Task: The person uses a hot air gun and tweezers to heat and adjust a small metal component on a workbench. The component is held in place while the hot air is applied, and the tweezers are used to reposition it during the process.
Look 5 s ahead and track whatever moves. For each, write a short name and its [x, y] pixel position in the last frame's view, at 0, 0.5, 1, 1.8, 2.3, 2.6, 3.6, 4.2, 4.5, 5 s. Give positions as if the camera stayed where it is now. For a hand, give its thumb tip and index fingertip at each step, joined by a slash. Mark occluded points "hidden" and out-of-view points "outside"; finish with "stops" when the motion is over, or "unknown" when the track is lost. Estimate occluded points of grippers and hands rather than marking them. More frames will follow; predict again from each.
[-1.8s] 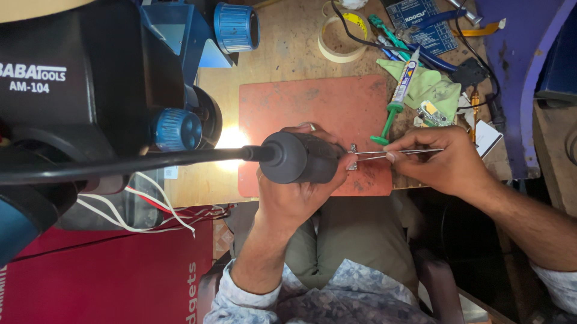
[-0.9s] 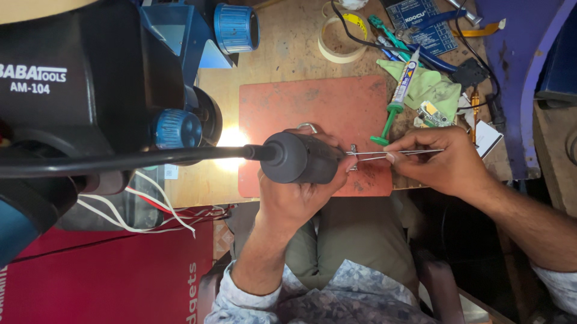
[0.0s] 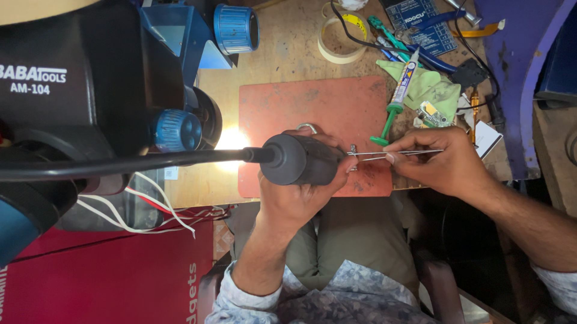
left hand: [353, 161]/[330, 143] [352, 158]/[334, 150] [357, 165]/[333, 147] [356, 164]/[331, 145] [352, 163]/[313, 134] [353, 162]/[325, 143] [353, 160]/[318, 137] [354, 161]/[319, 136] [351, 159]/[325, 142] [354, 159]/[328, 144]

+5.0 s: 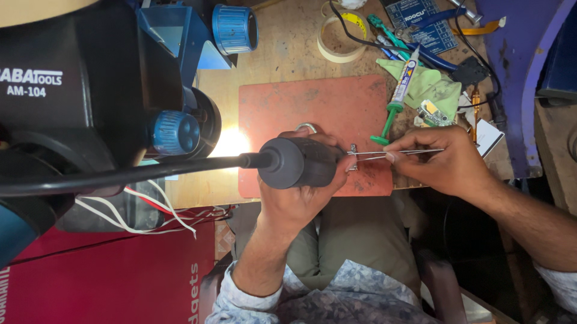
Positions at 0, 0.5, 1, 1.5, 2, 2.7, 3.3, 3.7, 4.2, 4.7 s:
left hand: [353, 159]/[327, 144] [352, 156]/[317, 134] [354, 160]/[319, 135] [352, 160]/[315, 134] [348, 159]/[317, 139] [348, 163]/[307, 136] stops

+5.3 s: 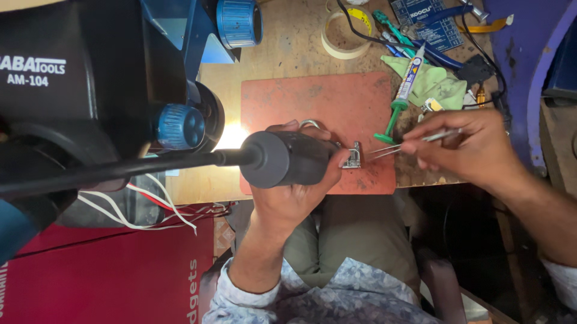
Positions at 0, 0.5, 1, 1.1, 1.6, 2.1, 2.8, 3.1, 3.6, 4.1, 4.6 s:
black hot air gun: [287, 159] [294, 130] [274, 119] [276, 120] [295, 93] [280, 88] [281, 87] [285, 90] [289, 92] [305, 101] [305, 111]
left hand: [347, 152]/[300, 127] [355, 157]/[316, 108] [335, 138]/[293, 92] [339, 136]/[296, 93] [360, 123]/[323, 71] [339, 119]/[305, 69] [342, 122]/[308, 72] [344, 128]/[313, 76] [345, 128]/[316, 77] [356, 133]/[337, 89] [359, 138]/[338, 95]
right hand: [414, 151]/[413, 141] [401, 146]/[404, 134] [403, 153]/[397, 144] [403, 151]/[397, 143] [406, 146]/[402, 133] [399, 154]/[401, 140] [395, 145]/[395, 140] [392, 149]/[391, 142] [402, 152]/[393, 139] stops

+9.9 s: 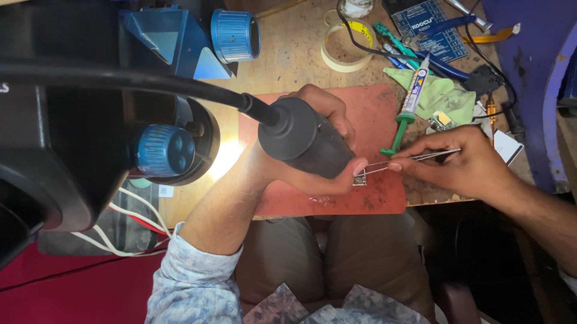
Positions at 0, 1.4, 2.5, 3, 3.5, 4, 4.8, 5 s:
black hot air gun: [304, 138] [304, 138] [310, 143] [312, 143] [313, 145] [317, 148] stops
left hand: [360, 167]/[336, 126] [358, 170]/[336, 128] [365, 173]/[344, 130] [364, 173]/[343, 128] [361, 175]/[342, 133] [365, 180]/[347, 135] [367, 171]/[345, 129] [366, 173]/[347, 132]

